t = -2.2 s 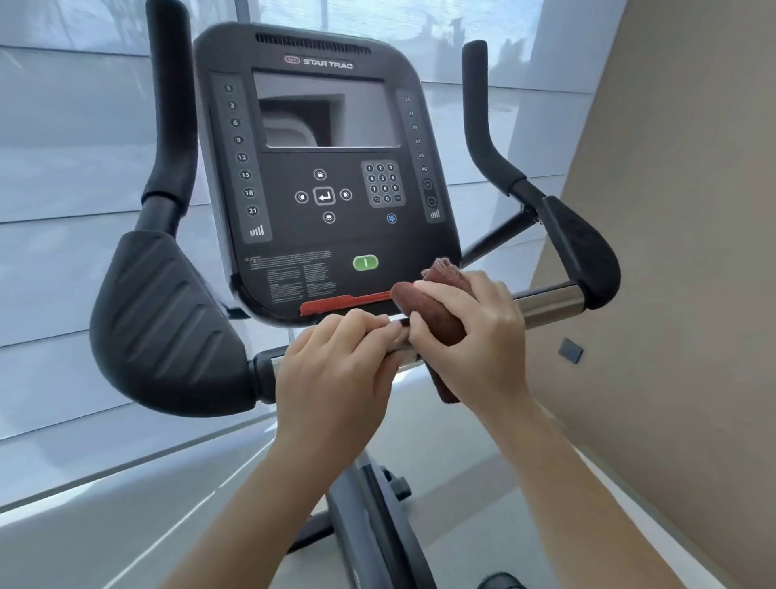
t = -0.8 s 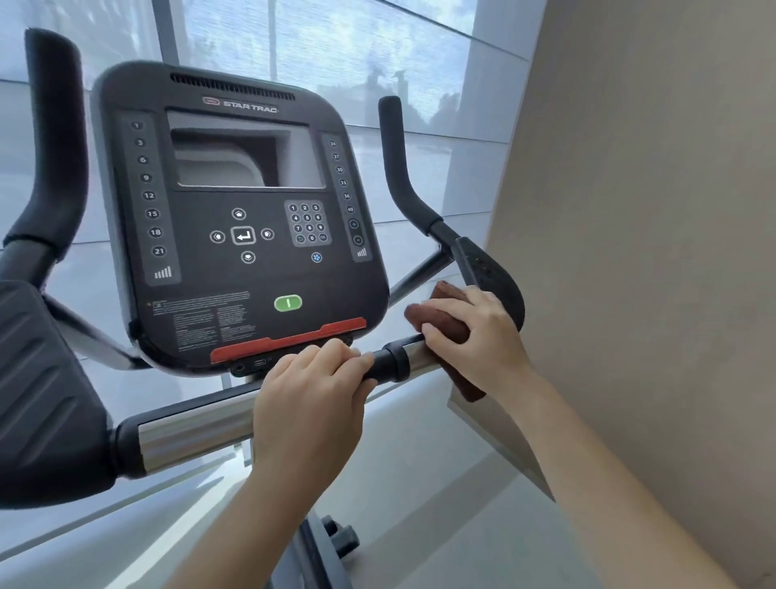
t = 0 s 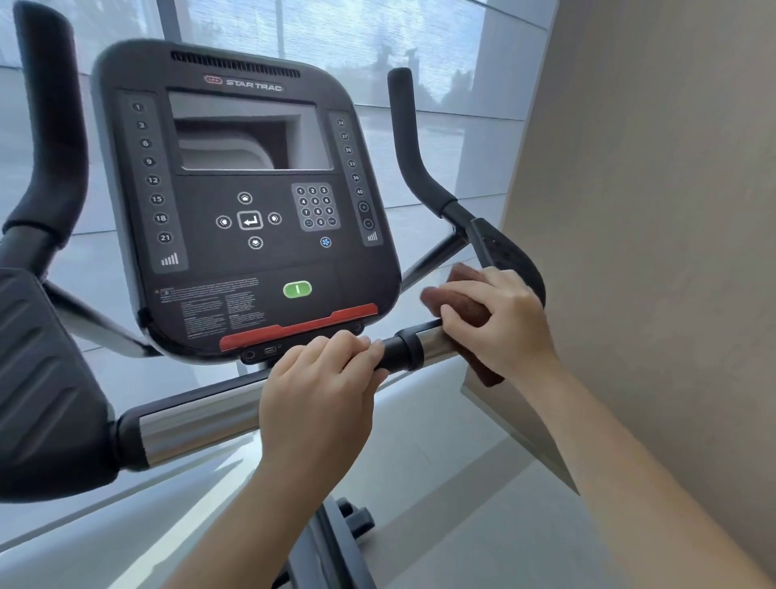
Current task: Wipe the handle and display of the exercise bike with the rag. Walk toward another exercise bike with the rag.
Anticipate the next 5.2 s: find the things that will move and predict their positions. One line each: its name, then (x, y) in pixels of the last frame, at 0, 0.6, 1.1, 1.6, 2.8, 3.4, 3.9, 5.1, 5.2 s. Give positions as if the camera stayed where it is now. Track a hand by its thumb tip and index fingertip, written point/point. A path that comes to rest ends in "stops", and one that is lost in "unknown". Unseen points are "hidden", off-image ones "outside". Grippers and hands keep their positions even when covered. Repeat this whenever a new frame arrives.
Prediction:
folded brown rag: (466, 312) (473, 347) (468, 354) (451, 358) outside hidden hidden outside outside
left hand: (373, 364)/(369, 350) (374, 358)/(373, 346) (374, 353)/(373, 345) (376, 364)/(375, 354) outside unknown
right hand: (449, 300)/(442, 282) (456, 338)/(478, 318) (446, 342)/(476, 324) (422, 344)/(456, 323) outside unknown

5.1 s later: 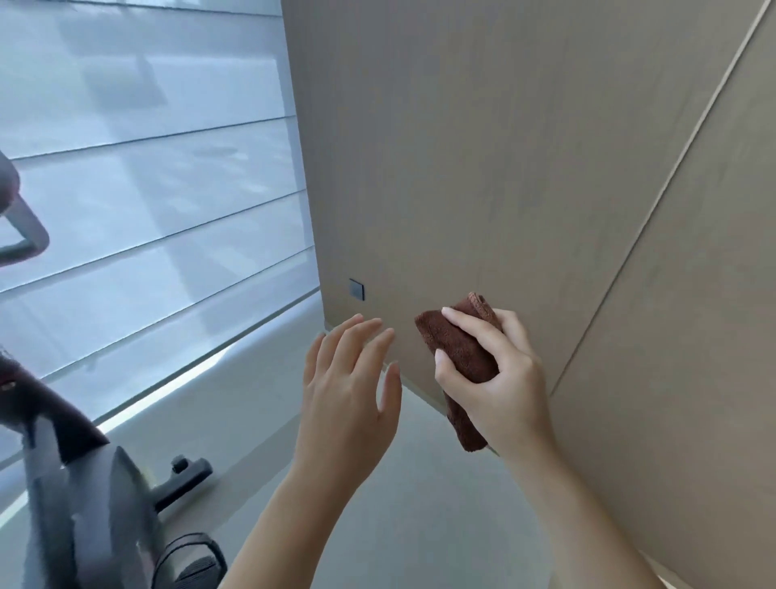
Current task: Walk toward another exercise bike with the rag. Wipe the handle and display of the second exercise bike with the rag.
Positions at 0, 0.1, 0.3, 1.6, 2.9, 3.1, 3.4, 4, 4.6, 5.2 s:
folded brown rag: (464, 356) (454, 303) (398, 258) outside outside (19, 165) (16, 133) (19, 188) outside outside
left hand: (388, 372)/(386, 340) (391, 322)/(388, 296) (342, 278)/(337, 261) outside outside outside outside outside outside outside
right hand: (437, 352)/(440, 311) (430, 302)/(430, 264) (376, 259)/(373, 227) outside outside outside outside outside outside outside

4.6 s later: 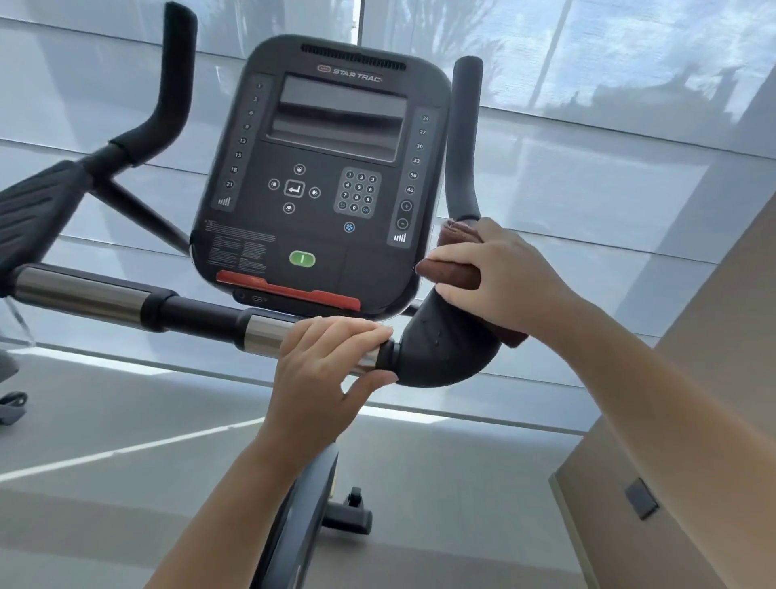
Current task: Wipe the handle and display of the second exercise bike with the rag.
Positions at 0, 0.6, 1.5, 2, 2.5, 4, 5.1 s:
folded brown rag: (467, 274) (470, 261) (445, 311) (539, 258) (533, 342) (506, 369) (518, 128)
left hand: (393, 361)/(379, 334) (392, 363)/(380, 336) (397, 372)/(382, 334) (422, 374)/(385, 342) (436, 372)/(383, 342) (390, 357)/(385, 338) (464, 219)/(456, 193)
right hand: (434, 278)/(418, 255) (439, 262)/(427, 241) (418, 312)/(402, 283) (518, 240)/(522, 205) (511, 322)/(535, 287) (494, 342)/(530, 319) (500, 124)/(518, 87)

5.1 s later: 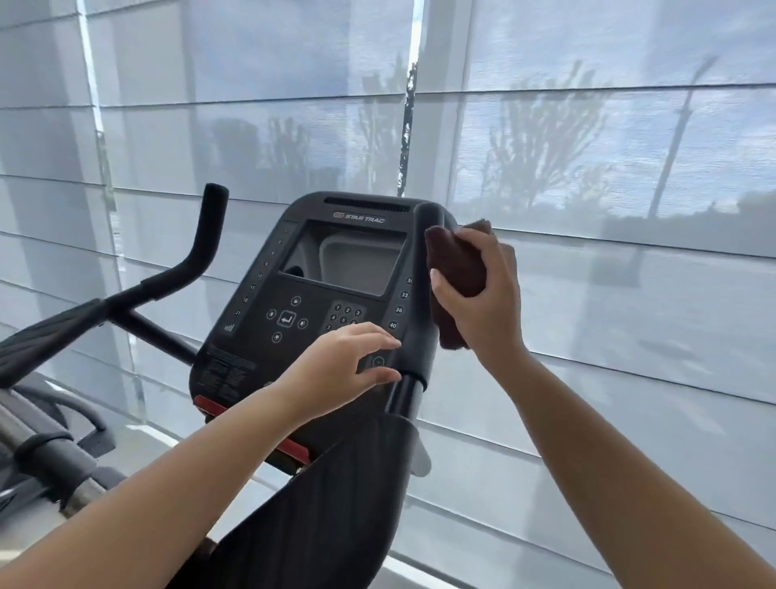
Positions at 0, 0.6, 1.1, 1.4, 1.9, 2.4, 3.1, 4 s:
folded brown rag: (457, 276) (423, 361) (412, 290) (416, 335) (412, 298) (425, 385) (452, 366) (453, 312)
left hand: (399, 376)/(401, 343) (401, 372)/(408, 355) (399, 370)/(406, 349) (400, 370)/(403, 351) (397, 369)/(401, 355) (402, 375)/(401, 362) (405, 365)/(409, 344) (425, 363)/(421, 348)
right hand: (434, 272)/(452, 234) (400, 371)/(386, 332) (401, 305)/(399, 276) (402, 345)/(385, 317) (402, 313)/(397, 283) (405, 388)/(399, 344) (427, 357)/(440, 323) (435, 312)/(450, 281)

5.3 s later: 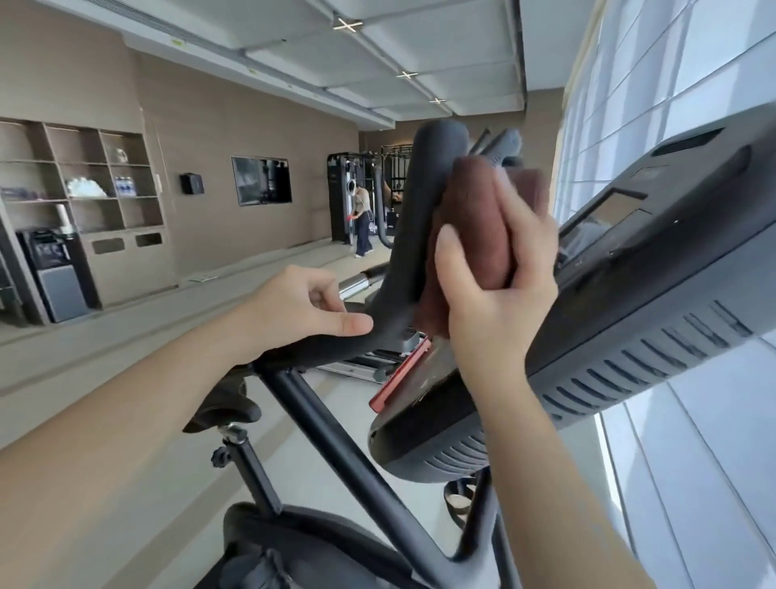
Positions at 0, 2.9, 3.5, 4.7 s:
folded brown rag: (479, 237) (441, 293) (402, 348) (467, 234)
left hand: (384, 329)/(340, 325) (329, 336)/(343, 298) (330, 330)/(345, 303) (405, 253)/(424, 188)
right hand: (445, 228)/(493, 170) (419, 273)/(477, 247) (367, 323)/(421, 279) (440, 220)/(481, 169)

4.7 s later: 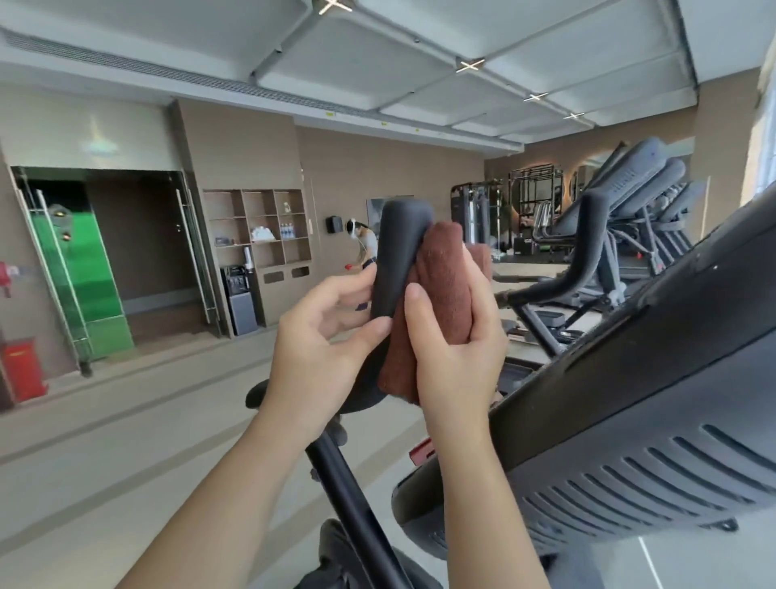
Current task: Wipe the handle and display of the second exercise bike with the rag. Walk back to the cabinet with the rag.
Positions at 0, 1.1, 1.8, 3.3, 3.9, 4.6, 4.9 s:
folded brown rag: (436, 306) (314, 506) (3, 558) (105, 371) (173, 332) (191, 309) (195, 299)
left hand: (386, 321)/(385, 265) (262, 452)/(281, 419) outside (82, 385)/(79, 378) (158, 339)/(158, 334) (183, 311)/(182, 310) (186, 303)/(185, 302)
right hand: (410, 292)/(447, 243) (286, 507)/(320, 441) outside (95, 375)/(98, 362) (166, 334)/(170, 325) (187, 310)/(189, 305) (191, 300)/(193, 295)

